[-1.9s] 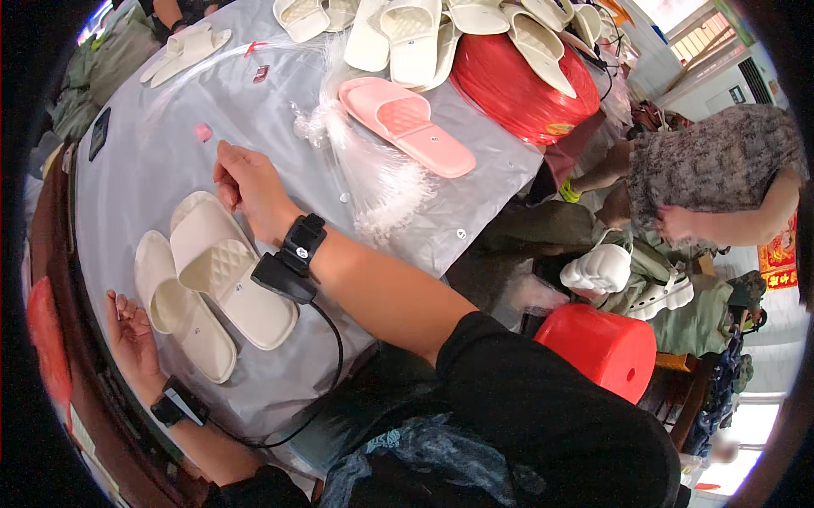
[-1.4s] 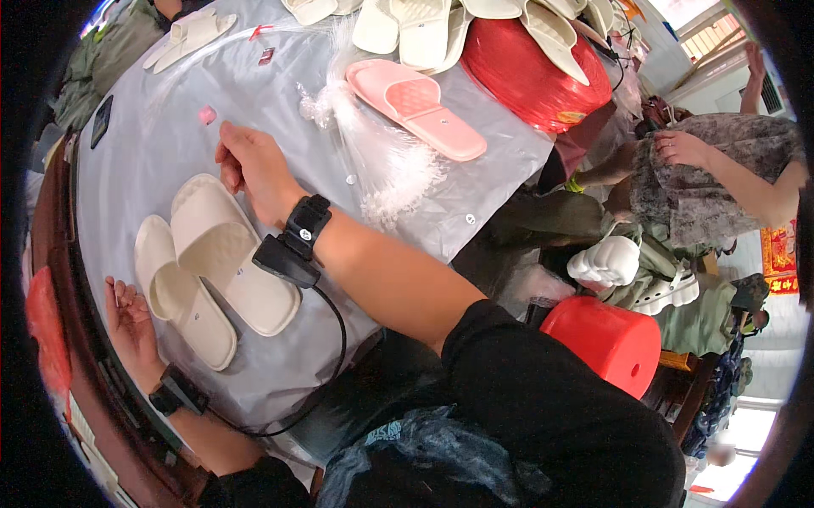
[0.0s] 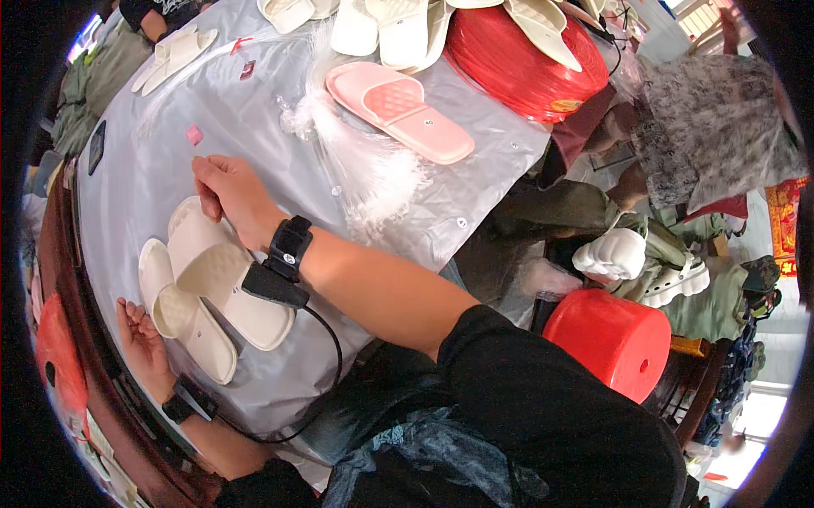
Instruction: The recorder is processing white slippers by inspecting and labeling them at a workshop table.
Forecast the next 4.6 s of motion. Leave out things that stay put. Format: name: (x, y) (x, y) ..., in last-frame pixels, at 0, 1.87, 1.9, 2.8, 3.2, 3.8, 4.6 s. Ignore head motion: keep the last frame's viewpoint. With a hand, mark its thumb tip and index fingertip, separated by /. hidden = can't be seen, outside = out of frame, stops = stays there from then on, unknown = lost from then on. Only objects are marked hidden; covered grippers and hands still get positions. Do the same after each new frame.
white slipper, size 40 sticker: (184, 315) (184, 315) (184, 315) (178, 323) (167, 311) outside outside
white slipper, size 41 sticker: (226, 274) (226, 274) (226, 274) (229, 240) (222, 226) outside hidden
left hand: (125, 312)/(126, 298) (206, 438)/(211, 433) (208, 439)/(214, 434) (206, 392)/(207, 386) (206, 396)/(205, 390) stops
right hand: (197, 160)/(202, 191) (190, 154)/(179, 144) (185, 154)/(177, 138) (183, 319)/(169, 293) (174, 309)/(169, 272) outside (346, 10)/(335, 1)

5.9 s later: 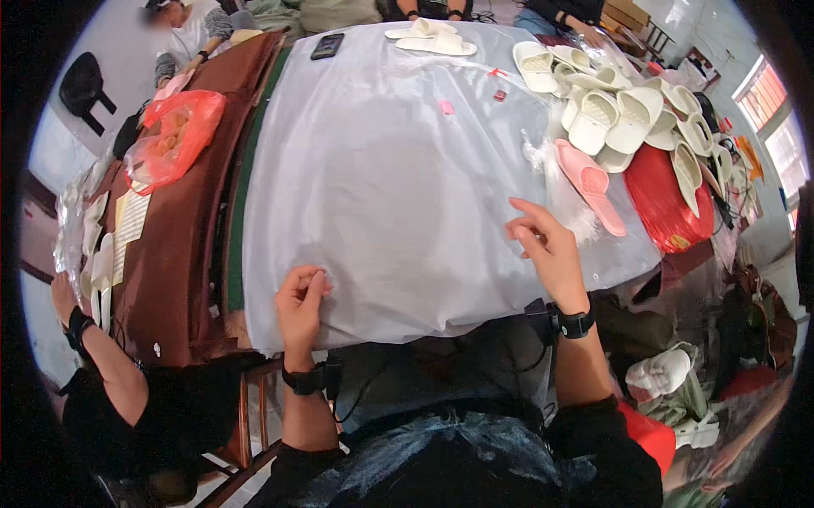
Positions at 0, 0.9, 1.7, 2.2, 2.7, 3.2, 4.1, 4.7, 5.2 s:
white slipper, size 40 sticker: (633, 119) (633, 119) (633, 119) (618, 107) (608, 72) (365, 135) (379, 203) stops
white slipper, size 41 sticker: hidden hidden hidden hidden (632, 43) (466, 91) (423, 180) stops
left hand: (320, 274)/(322, 271) (320, 138)/(323, 138) (354, 143)/(361, 144) (359, 145)/(366, 148) (356, 138)/(364, 141) (313, 126)/(324, 124) (363, 149)/(363, 149) (323, 124)/(334, 123) (308, 132)/(318, 127)
right hand: (517, 232)/(512, 206) (445, 128)/(437, 114) (580, 72)/(583, 66) (625, 81)/(623, 88) (641, 29)/(628, 23) (516, 64)/(480, 57) (420, 159)/(407, 137) (446, 144)/(442, 167) (427, 177)/(420, 181)

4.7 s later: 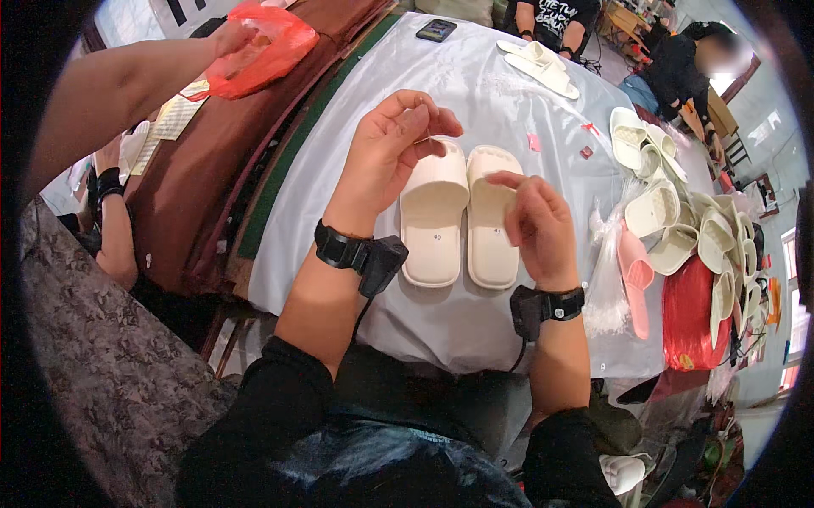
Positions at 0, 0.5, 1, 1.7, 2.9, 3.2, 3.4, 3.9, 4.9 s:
thin clear plastic tag string: hidden (450, 167) (456, 205) (449, 310) (517, 270) (530, 262) (514, 270) hidden hidden
left hand: (420, 110)/(431, 114) (401, 111)/(413, 110) (435, 155)/(438, 159) (429, 188)/(429, 182) (394, 143)/(391, 138) (393, 137)/(390, 135) (392, 138)/(391, 135) (405, 141)/(400, 141) (408, 145)/(403, 137)
right hand: (531, 186)/(518, 206) (500, 210)/(490, 210) (505, 289)/(500, 274) (469, 328)/(467, 320) (503, 242)/(510, 241) (544, 282)/(549, 280) (522, 277)/(528, 275) (482, 222)/(488, 220) (480, 219)/(484, 220)

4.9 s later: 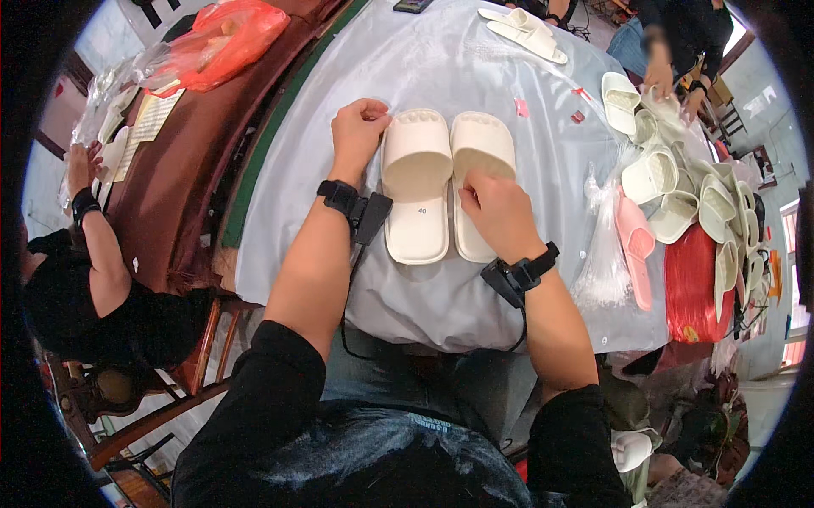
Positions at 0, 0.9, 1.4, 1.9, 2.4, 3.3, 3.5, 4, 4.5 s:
left hand: (389, 119)/(384, 111) (390, 111)/(390, 113) (343, 87)/(342, 78) (334, 62)/(342, 58) (374, 113)/(373, 108) (373, 124)/(371, 123) (386, 113)/(385, 116) (414, 109)/(412, 109) (446, 103)/(448, 101)
right hand: (468, 190)/(473, 191) (472, 191)/(473, 188) (452, 182)/(459, 177) (446, 170)/(454, 171) (447, 171)/(454, 171) (459, 180)/(462, 176) (461, 182)/(465, 182) stops

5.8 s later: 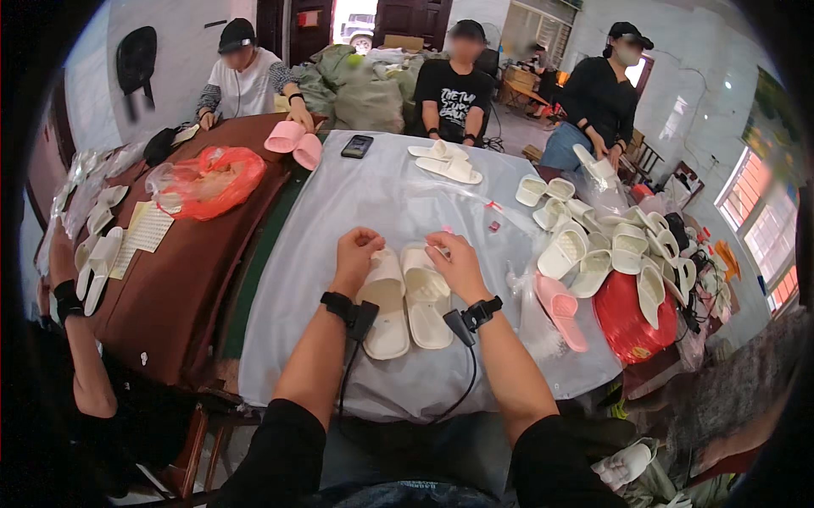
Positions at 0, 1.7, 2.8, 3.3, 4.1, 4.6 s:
left hand: (382, 241)/(380, 239) (404, 257)/(404, 253) (399, 249)/(399, 250) stops
right hand: (429, 249)/(430, 238) (419, 251)/(418, 250) (418, 255)/(419, 253) (423, 248)/(420, 242) stops

